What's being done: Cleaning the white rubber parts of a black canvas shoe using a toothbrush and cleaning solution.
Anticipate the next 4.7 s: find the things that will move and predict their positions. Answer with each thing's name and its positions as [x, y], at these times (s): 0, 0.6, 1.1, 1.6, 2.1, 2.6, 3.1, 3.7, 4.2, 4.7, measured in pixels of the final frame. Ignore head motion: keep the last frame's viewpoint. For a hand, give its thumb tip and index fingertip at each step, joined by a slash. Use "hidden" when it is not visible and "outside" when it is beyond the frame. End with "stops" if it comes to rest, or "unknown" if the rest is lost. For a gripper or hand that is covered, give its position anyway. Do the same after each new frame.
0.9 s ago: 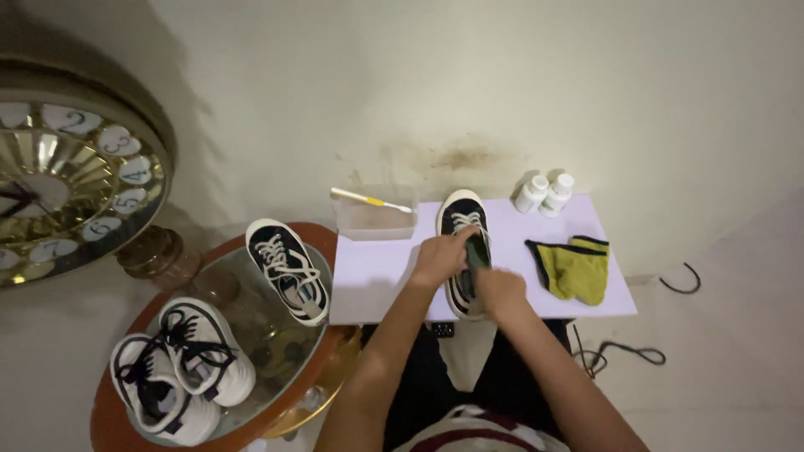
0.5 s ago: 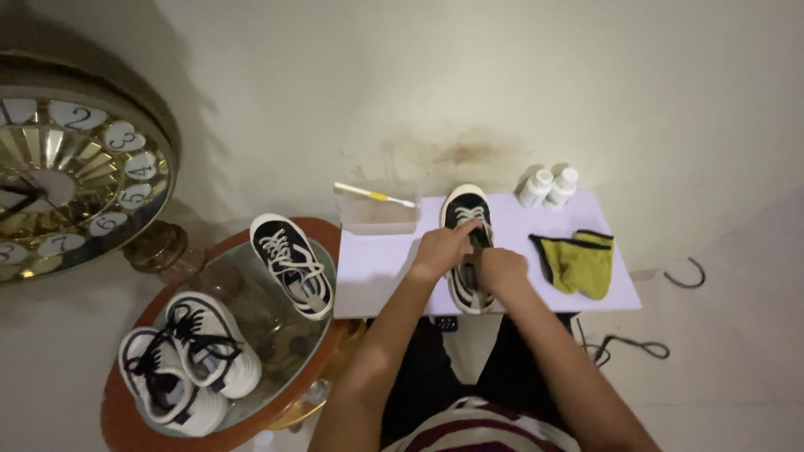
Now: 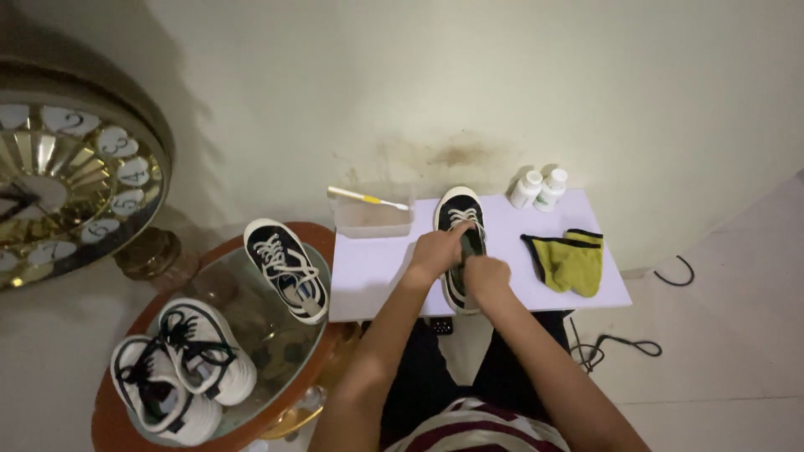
green shoe brush: [472, 250] [471, 269] [468, 266] [466, 259] [463, 261] [464, 256] [460, 250] hidden hidden [458, 269]
left hand: [458, 243]/[471, 225] [458, 241]/[474, 233] [456, 239]/[469, 231] [463, 233]/[457, 227] [471, 265]/[460, 277] [463, 263]/[461, 273] [462, 277]/[455, 267] [473, 267]/[472, 262] [473, 290]/[469, 292] [463, 293]/[460, 295]
right hand: [480, 275]/[477, 281] [474, 293]/[473, 297] [481, 286]/[480, 293] [480, 284]/[481, 287] [473, 296]/[470, 279] [463, 309]/[477, 274] [460, 304]/[482, 276] [461, 309]/[482, 279] [462, 307]/[476, 285] [459, 309]/[476, 274]

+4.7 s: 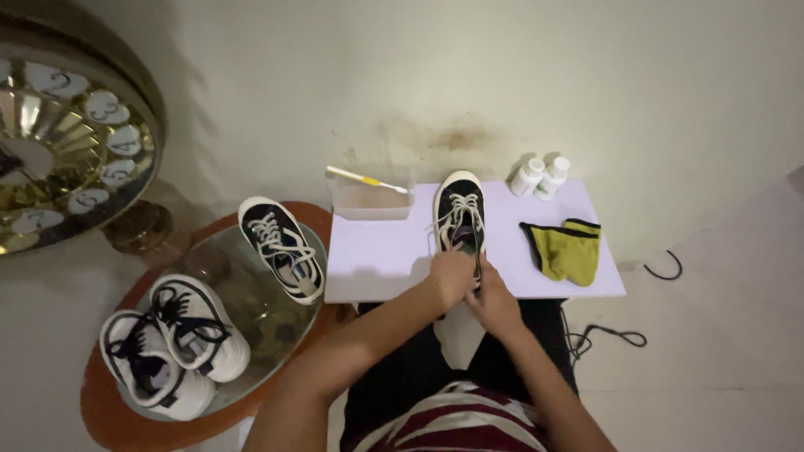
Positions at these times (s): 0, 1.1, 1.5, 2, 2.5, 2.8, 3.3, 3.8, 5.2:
black canvas shoe with white laces: [460, 230] [463, 225] [465, 228] [462, 222] [463, 228] [465, 230] [471, 225] [463, 235] [473, 244]
green shoe brush: [462, 249] [470, 242] [473, 237] [468, 236] [469, 237] [477, 244] [491, 258] [491, 268] [511, 247]
left hand: [466, 273]/[463, 275] [478, 274]/[481, 279] [472, 266]/[471, 273] [469, 263]/[469, 273] [472, 265]/[471, 272] [483, 261]/[479, 269] [503, 282]/[483, 271] [463, 249]/[435, 233] [482, 240]/[477, 232]
right hand: [464, 287]/[481, 253] [474, 211]/[476, 195] [474, 216]/[473, 195] [465, 214]/[465, 199] [466, 217]/[465, 204] [466, 215]/[465, 202] [502, 270]/[501, 266] [518, 285]/[505, 275] [532, 268]/[528, 252]

